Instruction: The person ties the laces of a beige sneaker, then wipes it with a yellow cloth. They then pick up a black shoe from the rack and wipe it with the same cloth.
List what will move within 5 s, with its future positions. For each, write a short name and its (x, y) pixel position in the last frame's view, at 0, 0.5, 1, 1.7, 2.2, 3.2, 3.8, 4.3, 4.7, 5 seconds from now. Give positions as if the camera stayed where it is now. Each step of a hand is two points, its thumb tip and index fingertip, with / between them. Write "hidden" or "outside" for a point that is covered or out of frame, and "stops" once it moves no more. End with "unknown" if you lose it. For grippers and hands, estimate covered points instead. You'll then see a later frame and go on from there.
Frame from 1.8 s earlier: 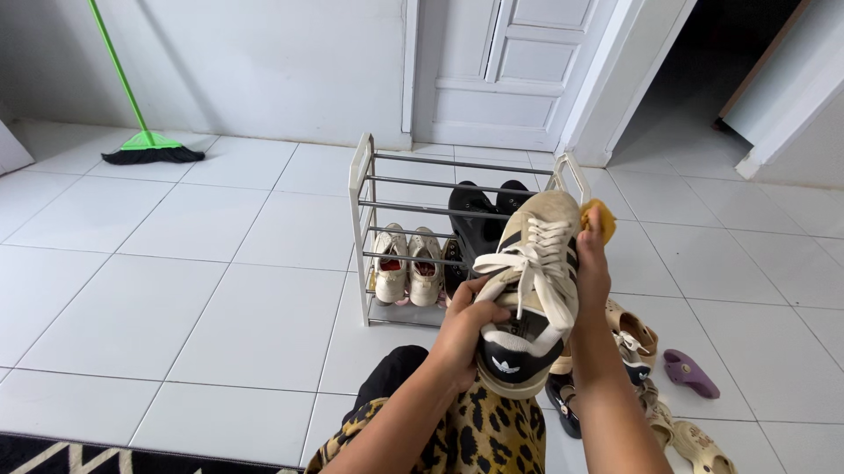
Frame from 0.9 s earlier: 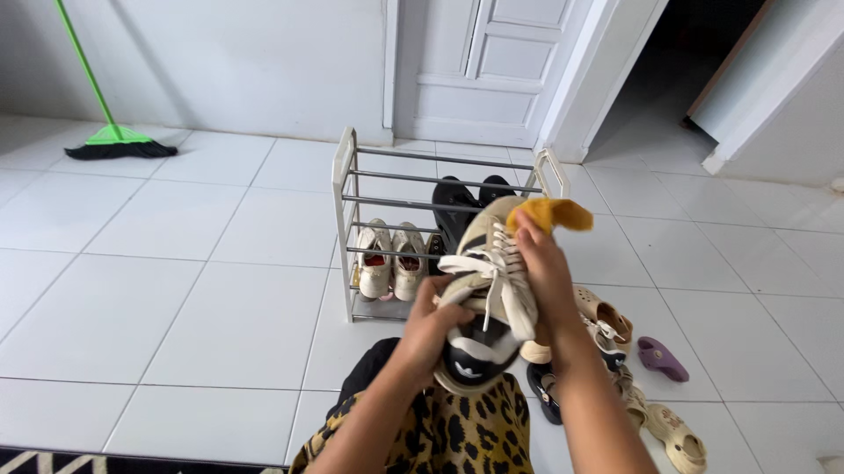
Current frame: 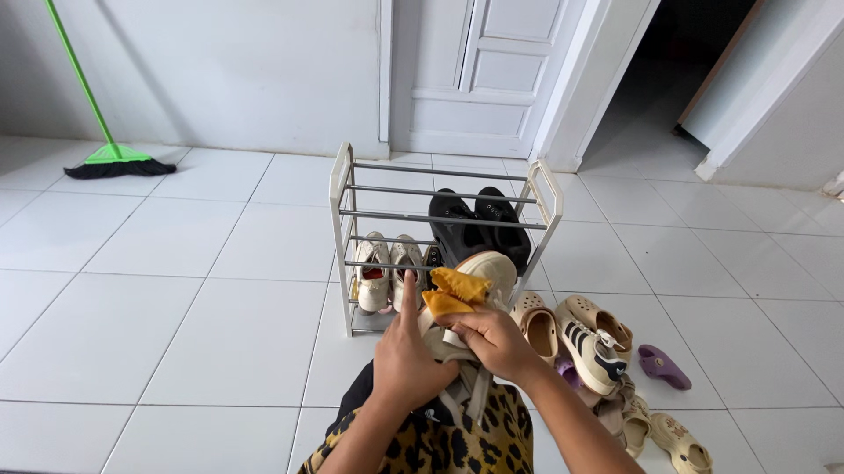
beige sneaker with black stripes: (472, 329) (481, 342) (485, 347) (473, 301) (468, 310) (410, 277) (446, 291) (470, 334) (439, 290) (478, 324)
yellow cloth: (455, 291) (478, 282) (481, 280) (453, 296) (514, 242) (457, 380) (492, 277) (503, 250) (481, 328) (522, 256)
left hand: (450, 361)/(403, 269) (465, 370)/(427, 272) (468, 374)/(429, 272) (449, 344)/(393, 256) (447, 346)/(395, 275) (385, 314)/(404, 314) (413, 318)/(434, 313) (439, 361)/(441, 319) (416, 324)/(404, 281) (450, 366)/(440, 303)
right hand: (459, 326)/(442, 320) (465, 317)/(449, 315) (464, 304)/(462, 314) (444, 325)/(434, 322) (515, 282)/(503, 268) (504, 348)/(487, 354) (493, 315)/(465, 300) (520, 261)/(499, 254) (488, 360)/(456, 350) (543, 276)/(518, 265)

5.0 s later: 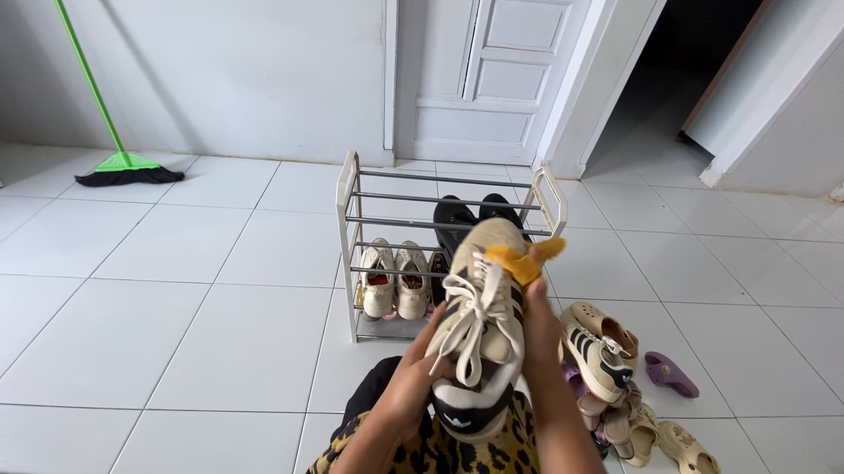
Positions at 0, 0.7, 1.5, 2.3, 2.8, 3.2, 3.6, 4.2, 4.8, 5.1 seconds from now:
beige sneaker with black stripes: (480, 327) (451, 272) (446, 375) (430, 384) (400, 319) (416, 370) (428, 385) (424, 380) (444, 384) (449, 331)
yellow cloth: (524, 259) (519, 325) (404, 259) (395, 313) (404, 334) (367, 285) (382, 302) (385, 277) (443, 254) (470, 272)
left hand: (452, 368)/(442, 306) (439, 334)/(392, 282) (411, 306)/(408, 290) (382, 312)/(411, 309) (383, 326)/(417, 321) (380, 328)/(413, 328) (378, 334)/(410, 332) (387, 334)/(418, 341) (404, 327)/(442, 337) (393, 296)/(434, 288)
right hand: (544, 279)/(520, 268) (497, 333)/(484, 326) (423, 300)/(419, 274) (409, 354)/(400, 330) (398, 392)/(401, 353) (374, 291)/(385, 265) (377, 297)/(370, 293) (397, 269)/(396, 279) (455, 261)/(447, 263) (490, 328)/(480, 310)

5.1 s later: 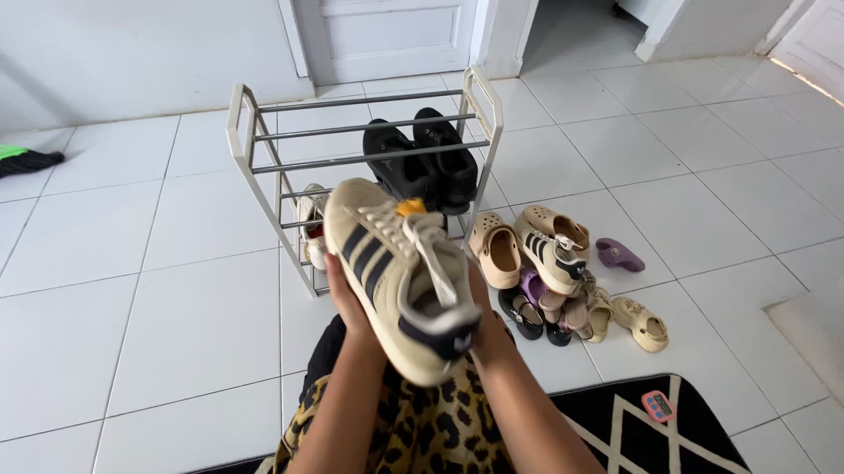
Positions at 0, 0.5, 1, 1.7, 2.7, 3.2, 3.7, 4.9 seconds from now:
beige sneaker with black stripes: (400, 276) (334, 248) (357, 246) (371, 275) (438, 293) (453, 325) (468, 333) (459, 362)
yellow cloth: (411, 208) (478, 298) (464, 267) (459, 263) (480, 272) (431, 241) (482, 157) (442, 231)
left hand: (327, 253)/(375, 233) (297, 252)/(289, 238) (365, 258)/(307, 257) (302, 249)/(340, 235) (408, 239)/(417, 225) (417, 250)/(449, 242) (444, 259)/(451, 242) (471, 309)/(440, 277)
right hand: (442, 264)/(429, 248) (493, 303)/(478, 283) (461, 306)/(467, 268) (472, 300)/(450, 296) (515, 257)/(513, 283) (455, 287)/(436, 289) (510, 199)/(491, 178) (463, 231)/(460, 207)

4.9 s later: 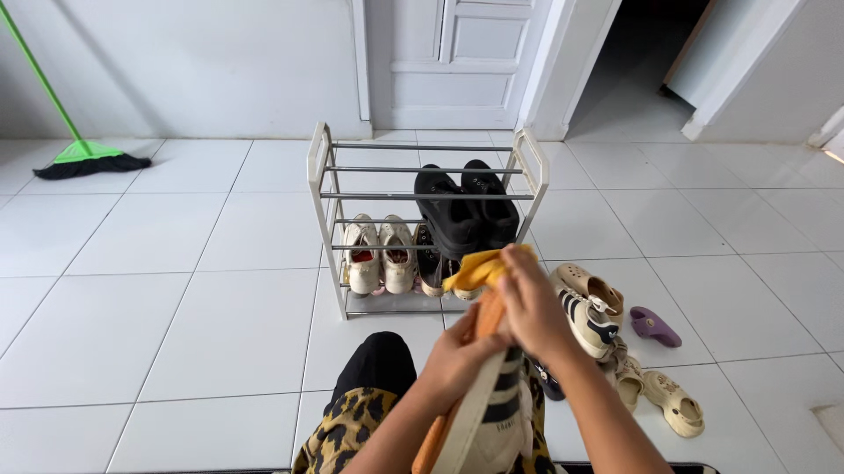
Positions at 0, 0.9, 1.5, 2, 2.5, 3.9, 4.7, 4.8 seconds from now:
beige sneaker with black stripes: (485, 395) (468, 396) (481, 360) (467, 332) (501, 334) (655, 360) (643, 304) (656, 316)
yellow cloth: (481, 269) (492, 272) (484, 262) (457, 315) (501, 283) (679, 367) (786, 331) (794, 357)
left hand: (503, 343)/(473, 313) (487, 330)/(465, 304) (446, 318)/(474, 330) (431, 282)/(472, 299) (487, 282)/(481, 262) (667, 328)/(644, 299) (594, 274)/(619, 271) (601, 271)/(633, 273)
right hand: (501, 270)/(500, 250) (476, 325)/(492, 282) (524, 276)/(509, 256) (476, 357)/(469, 314) (508, 299)/(525, 255) (692, 361)/(662, 363) (732, 352)/(737, 336) (769, 374)/(709, 347)

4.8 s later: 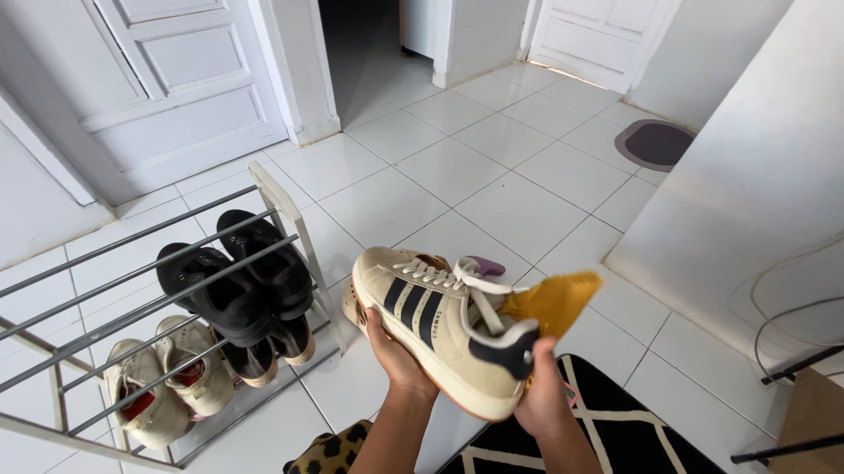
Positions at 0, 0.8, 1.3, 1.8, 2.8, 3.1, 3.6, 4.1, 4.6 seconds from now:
beige sneaker with black stripes: (442, 327) (478, 374) (349, 379) (377, 424) (388, 465) (360, 457) outside (239, 465) outside
yellow cloth: (554, 305) (478, 278) (430, 297) (314, 329) (321, 375) (323, 422) (344, 313) (265, 366) (274, 352)
left hand: (370, 312)/(408, 287) (419, 341)/(476, 338) (288, 348)/(344, 335) (320, 362)/(372, 372) (338, 401)/(351, 386) (324, 413)/(344, 393) (278, 435)/(321, 411) outside/(216, 432) outside/(189, 421)
right hand: (543, 336)/(498, 325) (481, 279)/(468, 291) (469, 251)/(441, 257) (309, 358)/(297, 335) (323, 389)/(322, 335) outside/(304, 416) (331, 289)/(333, 306) (293, 426)/(290, 408) (264, 357)/(254, 311)

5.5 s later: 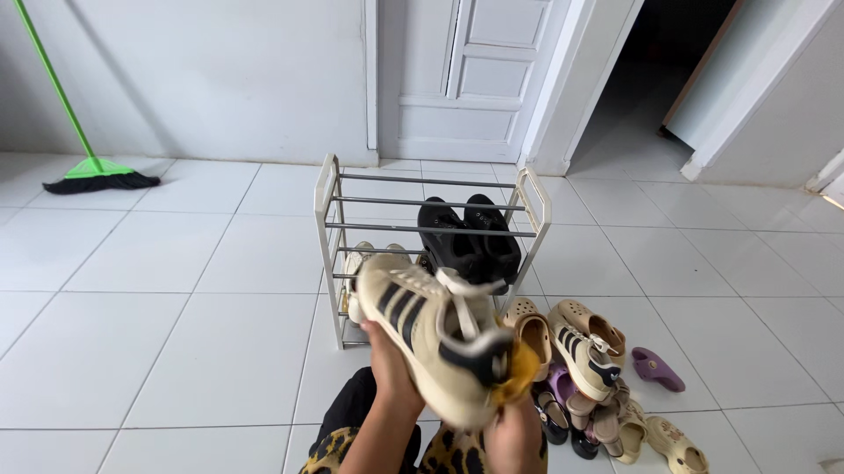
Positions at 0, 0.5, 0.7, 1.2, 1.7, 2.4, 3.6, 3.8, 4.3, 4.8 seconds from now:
beige sneaker with black stripes: (429, 336) (494, 400) (496, 403) (472, 401) (488, 407) (486, 386) (518, 322) (528, 323) (545, 346) (574, 376)
yellow cloth: (517, 373) (570, 319) (583, 299) (453, 316) (461, 316) (468, 363) (549, 398) (538, 385) (553, 426) (474, 333)
left hand: (366, 321)/(411, 302) (446, 349)/(478, 376) (444, 347)/(477, 375) (434, 343)/(450, 348) (454, 345)/(457, 348) (426, 326)/(459, 351) (445, 357)/(443, 343) (457, 381)/(457, 365) (443, 391)/(441, 375) (427, 398)/(427, 387)
right hand: (491, 393)/(505, 356) (603, 294)/(583, 292) (660, 284)/(620, 263) (456, 349)/(463, 298) (480, 325)/(465, 310) (466, 376)/(462, 375) (533, 392)/(554, 382) (526, 373)/(546, 361) (543, 406)/(565, 375) (472, 321)/(489, 305)

